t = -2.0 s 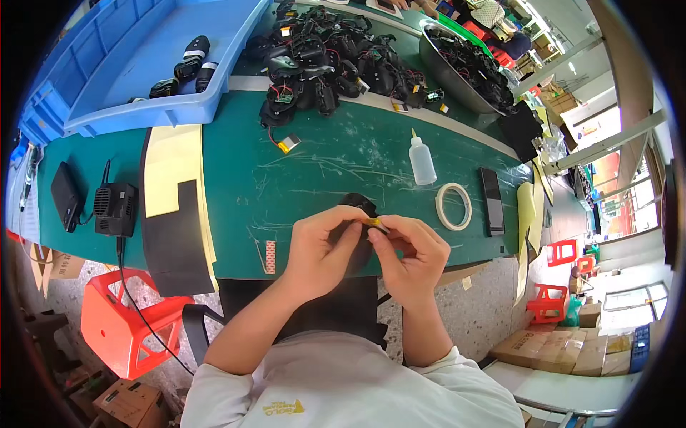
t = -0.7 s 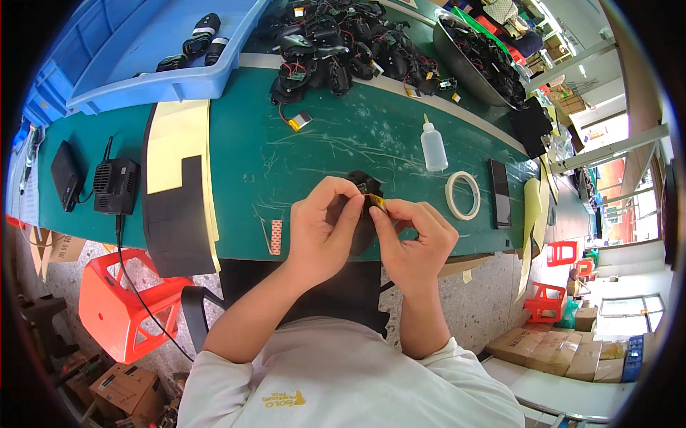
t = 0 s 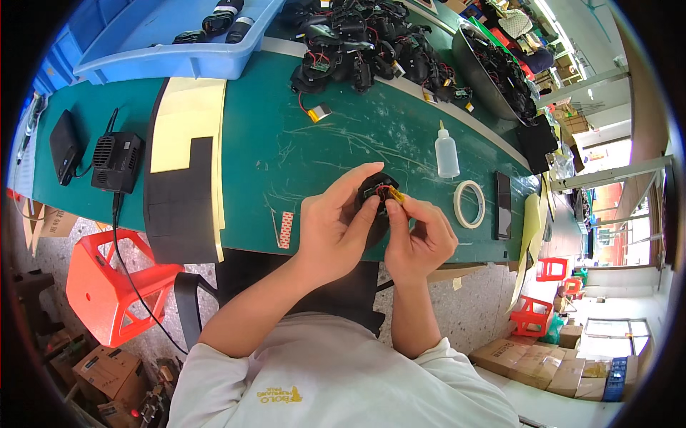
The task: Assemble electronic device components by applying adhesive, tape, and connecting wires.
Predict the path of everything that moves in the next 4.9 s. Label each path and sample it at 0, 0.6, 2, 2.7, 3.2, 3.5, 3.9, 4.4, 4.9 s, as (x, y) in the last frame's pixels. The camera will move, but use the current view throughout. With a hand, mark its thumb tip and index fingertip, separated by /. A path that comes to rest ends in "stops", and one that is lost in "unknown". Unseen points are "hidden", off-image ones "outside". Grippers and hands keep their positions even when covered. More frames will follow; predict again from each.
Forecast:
black computer mouse assembly with wired battery: (375, 201) (381, 213) (317, 282) (357, 304) (330, 296) (305, 291) (318, 305) (346, 322) (342, 332)
left hand: (375, 202)/(381, 166) (376, 215)/(389, 180) (306, 307)/(285, 237) (336, 302)/(359, 265) (323, 287)/(335, 261) (282, 274)/(312, 261) (284, 314)/(299, 256) (337, 344)/(319, 292) (348, 325)/(355, 307)
right hand: (396, 202)/(406, 199) (394, 223)/(404, 202) (360, 337)/(393, 239) (358, 281)/(366, 264) (492, 339)/(454, 309) outside (435, 374)/(444, 351) (376, 316)/(370, 297) (371, 327)/(370, 313)

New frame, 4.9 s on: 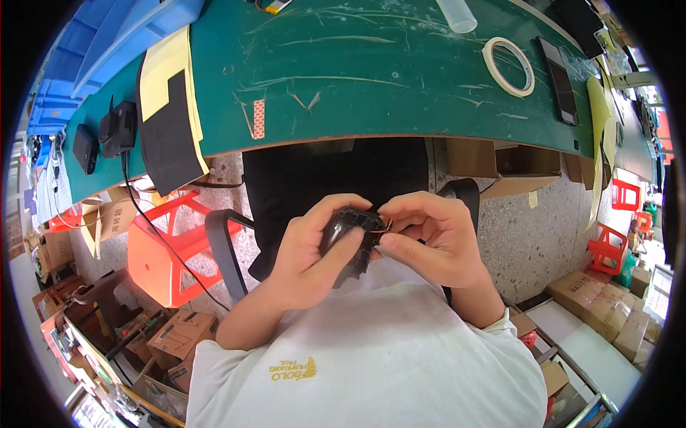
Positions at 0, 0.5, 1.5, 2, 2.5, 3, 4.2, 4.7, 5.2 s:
black computer mouse assembly with wired battery: (352, 240) (359, 235) (361, 233) (370, 227) (369, 221) (368, 223) (364, 217) (355, 213) (361, 216)
left hand: (358, 230)/(368, 206) (369, 243)/(371, 199) (361, 264)/(360, 187) (356, 249)/(361, 190) (355, 242)/(359, 179) (352, 246)/(360, 185) (351, 234)/(358, 176) (346, 234)/(355, 175) (358, 238)/(362, 177)
right hand: (392, 232)/(387, 212) (399, 228)/(397, 216) (399, 239)/(393, 220) (396, 225)/(395, 243) (402, 217)/(400, 195) (396, 209)/(384, 202) (397, 219)/(389, 206) (379, 227)/(373, 216) (383, 217)/(382, 205)

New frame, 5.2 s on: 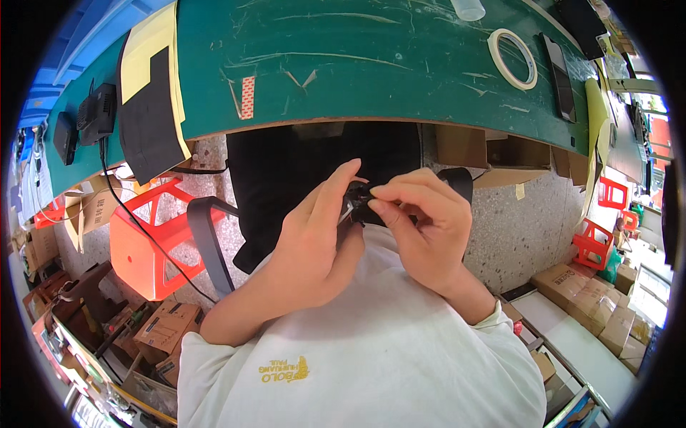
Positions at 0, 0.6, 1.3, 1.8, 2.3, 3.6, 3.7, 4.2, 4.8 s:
black computer mouse assembly with wired battery: (357, 204) (353, 218) (349, 245) (346, 246) (352, 232) (345, 201) (348, 205) (343, 217) (342, 215)
translucent glue bottle: (466, 7) (466, 7) (466, 7) (466, 7) (466, 7) (486, 170) (481, 183) (437, 191) (416, 206)
left hand: (352, 228)/(359, 163) (352, 238)/(363, 177) (344, 256)/(356, 200) (340, 258)/(350, 197) (348, 245)/(346, 182) (359, 236)/(342, 153) (361, 238)/(348, 155) (364, 248)/(353, 167) (362, 245)/(350, 165)
right hand: (380, 206)/(381, 193) (373, 206)/(372, 188) (369, 225)/(357, 208) (364, 233)/(355, 213) (363, 211)/(357, 194) (490, 204)/(483, 131) (478, 214)/(479, 139) (399, 223)/(427, 160) (366, 230)/(400, 177)

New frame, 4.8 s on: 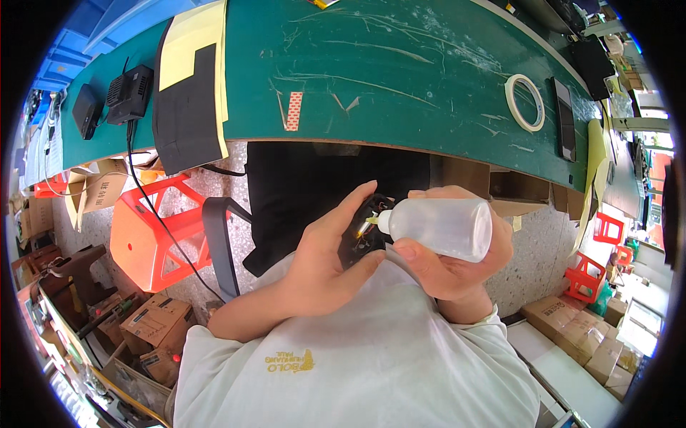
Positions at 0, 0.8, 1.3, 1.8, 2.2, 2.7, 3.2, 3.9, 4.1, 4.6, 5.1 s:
black computer mouse assembly with wired battery: (366, 229) (369, 232) (370, 238) (367, 240) (357, 242) (355, 242) (356, 243) (345, 232) (335, 217) (358, 201) (393, 234)
translucent glue bottle: (437, 226) (475, 218) (480, 221) (485, 223) (484, 227) (484, 229) (471, 238) (479, 113) (457, 76) stops
left hand: (380, 257)/(378, 185) (381, 262)/(381, 189) (383, 270)/(382, 192) (379, 271)/(379, 191) (373, 266)/(367, 185) (373, 267)/(364, 185) (366, 269)/(364, 186) (358, 252)/(351, 177) (330, 223)/(333, 158) (308, 191)/(357, 151) (325, 209)/(366, 195)
right hand: (393, 242)/(427, 200) (441, 235)/(469, 190) unknown

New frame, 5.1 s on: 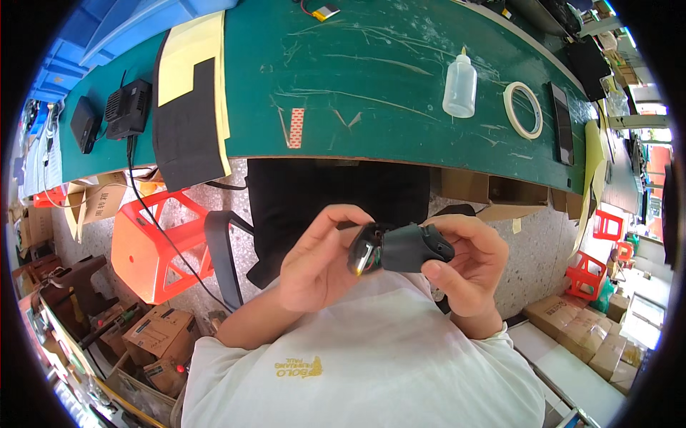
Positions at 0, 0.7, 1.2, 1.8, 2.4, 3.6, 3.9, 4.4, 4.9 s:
black computer mouse assembly with wired battery: (397, 248) (409, 271) (366, 264) (372, 267) (386, 266) (377, 253) (376, 231) (376, 266) (383, 260)
left hand: (330, 226)/(368, 210) (367, 307)/(390, 237) (349, 306)/(348, 235) (352, 304)/(352, 229) (366, 298)/(380, 240) (366, 287)/(366, 237) (370, 261)/(373, 212) (387, 273)/(393, 237) (389, 274)/(401, 236)
right hand: (423, 268)/(431, 223) (436, 285)/(440, 239) (390, 301)/(392, 229) (375, 307)/(389, 236) (373, 317)/(402, 235) (371, 300)/(393, 234) (369, 268)/(386, 212) (373, 279)/(395, 228) (370, 279)/(373, 226)

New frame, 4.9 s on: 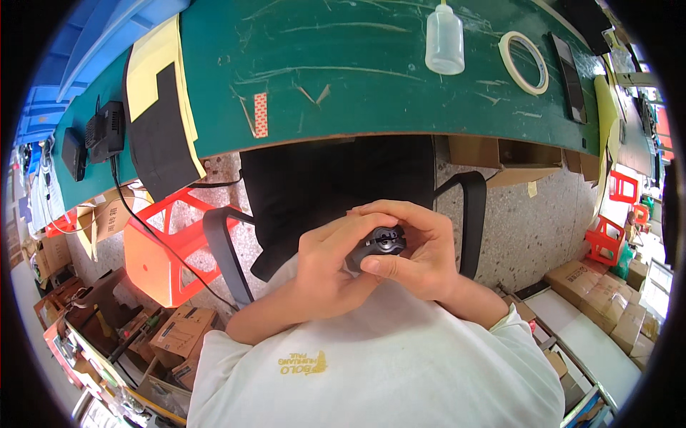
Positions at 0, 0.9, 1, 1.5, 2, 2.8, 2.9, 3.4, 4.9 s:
black computer mouse assembly with wired battery: (377, 246) (377, 253) (376, 251) (368, 260) (365, 264) (337, 243) (344, 242) (354, 267) (344, 237)
roll of white masking tape: (523, 62) (523, 62) (523, 62) (523, 62) (523, 62) (523, 62) (523, 62) (523, 62) (421, 204)
left hand: (387, 260)/(394, 219) (372, 277)/(359, 213) (374, 275)/(364, 217) (371, 273)/(365, 230) (368, 283)/(362, 233) (305, 253)/(333, 208) (319, 255)/(332, 209) (350, 283)/(336, 264) (368, 259)/(371, 208)
right hand: (364, 268)/(363, 210) (390, 267)/(379, 227) (391, 261)/(381, 221) (386, 270)/(372, 221) (373, 278)/(372, 233) (327, 268)/(368, 243) (339, 259)/(370, 243) (358, 283)/(380, 267) (413, 259)/(435, 253)

